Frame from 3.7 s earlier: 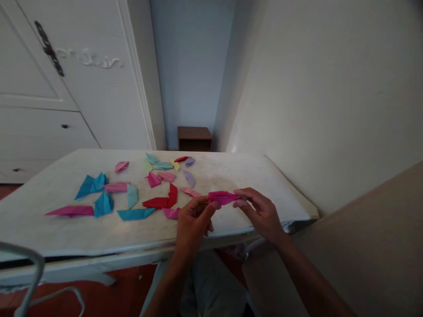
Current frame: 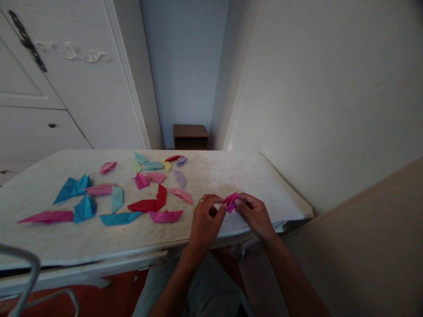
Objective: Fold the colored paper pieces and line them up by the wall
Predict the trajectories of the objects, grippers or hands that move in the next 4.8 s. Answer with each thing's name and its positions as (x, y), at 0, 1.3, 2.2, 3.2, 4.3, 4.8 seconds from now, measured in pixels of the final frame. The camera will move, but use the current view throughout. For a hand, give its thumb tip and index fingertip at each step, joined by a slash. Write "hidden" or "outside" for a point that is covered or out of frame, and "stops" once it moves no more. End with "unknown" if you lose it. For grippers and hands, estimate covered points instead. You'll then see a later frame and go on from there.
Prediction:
small magenta paper boat: (231, 203) (231, 203) (229, 204) (256, 158) hidden (257, 154)
right hand: (235, 201)/(229, 200) (235, 201)/(230, 202) (231, 205)/(230, 210) (255, 160)/(255, 166) unknown

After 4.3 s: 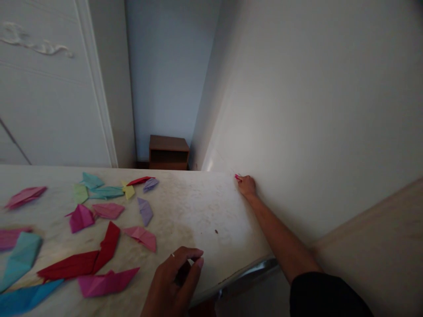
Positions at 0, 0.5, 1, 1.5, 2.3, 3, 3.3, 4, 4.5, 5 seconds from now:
long magenta paper boat: (107, 283) (107, 283) (107, 283) (107, 283) (107, 283) (111, 285) (100, 284) (67, 245) (78, 238) (78, 238)

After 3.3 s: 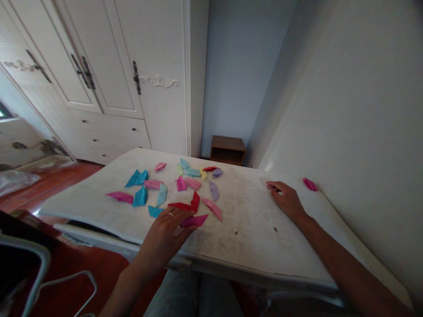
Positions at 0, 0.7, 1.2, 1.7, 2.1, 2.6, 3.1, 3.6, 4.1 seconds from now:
long magenta paper boat: (194, 221) (178, 194) stops
wide magenta paper boat: (182, 183) (182, 183) (182, 183) (181, 183) (203, 177) (263, 185) (281, 174) (292, 173) (298, 179)
left hand: (195, 225)/(196, 215) (174, 197)/(172, 185) (177, 183)/(177, 176) (178, 185)/(180, 168) (203, 179)/(199, 158) (264, 182)/(262, 176) (283, 173)/(275, 175) (293, 173)/(288, 176) (297, 178)/(288, 175)
right hand: (273, 190)/(265, 184) (273, 189)/(267, 184) (271, 190)/(266, 186) (272, 191)/(267, 187) (268, 192)/(262, 188) (269, 189)/(261, 190) (284, 177)/(280, 183) (313, 173)/(300, 184) (304, 175)/(290, 184)

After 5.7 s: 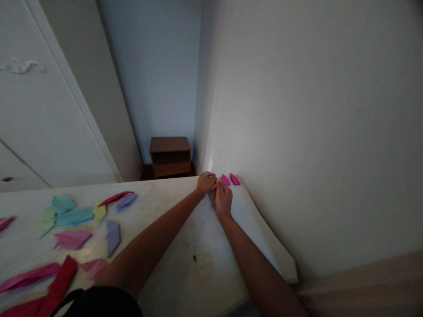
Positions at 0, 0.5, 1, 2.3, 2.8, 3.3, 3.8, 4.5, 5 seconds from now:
light blue paper boat: (74, 217) (74, 217) (74, 217) (74, 217) (39, 231) (60, 226) (67, 261) (64, 275) (60, 283)
left hand: (214, 179)/(216, 177) (182, 229)/(185, 227) (125, 279)/(138, 269) (129, 282)/(136, 279) (124, 285)/(131, 284) (92, 261)/(105, 251) (78, 255)/(96, 242) (85, 258)/(100, 252) (92, 256)/(104, 253)

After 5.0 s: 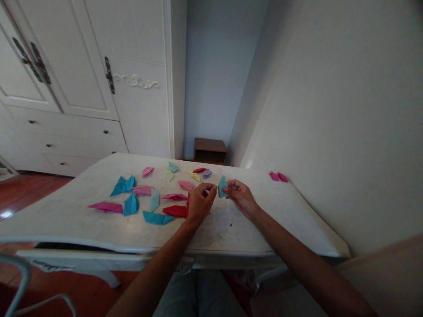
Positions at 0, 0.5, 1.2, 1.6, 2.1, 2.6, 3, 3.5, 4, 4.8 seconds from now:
light blue paper boat: (222, 186) (236, 185) (264, 175) (266, 173) stops
light pink paper boat: (142, 190) (142, 190) (142, 190) (142, 190) (142, 190) (142, 190) (142, 190) (142, 190) (144, 192) (152, 183)
left hand: (216, 187)/(216, 190) (218, 189)/(218, 191) (228, 206)/(229, 210) (232, 215)/(233, 220) (233, 220)/(234, 228) (232, 220)/(234, 227) (232, 222)/(235, 227) (212, 203)/(214, 205) (142, 196)/(145, 188) (154, 188)/(152, 179)
right hand: (223, 189)/(225, 186) (237, 187)/(239, 185) (265, 172)/(266, 173) (260, 179)/(257, 178) (258, 179)/(256, 176) (259, 179)/(257, 179) (247, 183)/(243, 185) (232, 202)/(231, 207) stops

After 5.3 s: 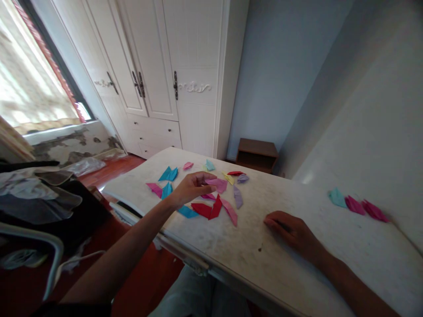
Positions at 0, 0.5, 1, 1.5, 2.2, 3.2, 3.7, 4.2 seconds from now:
light pink paper boat: (217, 185) (236, 191) (260, 205) (282, 196) (310, 187) (323, 192) stops
left hand: (216, 190)/(216, 180) (236, 191)/(236, 181) (259, 203)/(261, 193) (283, 200)/(277, 197) (306, 186)/(306, 187) (328, 197)/(320, 200) (319, 195)/(320, 195) (275, 218)/(278, 222)
right hand: (268, 221)/(266, 226) (269, 220)/(267, 226) (272, 217)/(265, 211) (287, 202)/(281, 205) (320, 193)/(310, 200) (325, 191)/(314, 197) (327, 191)/(316, 198) unknown

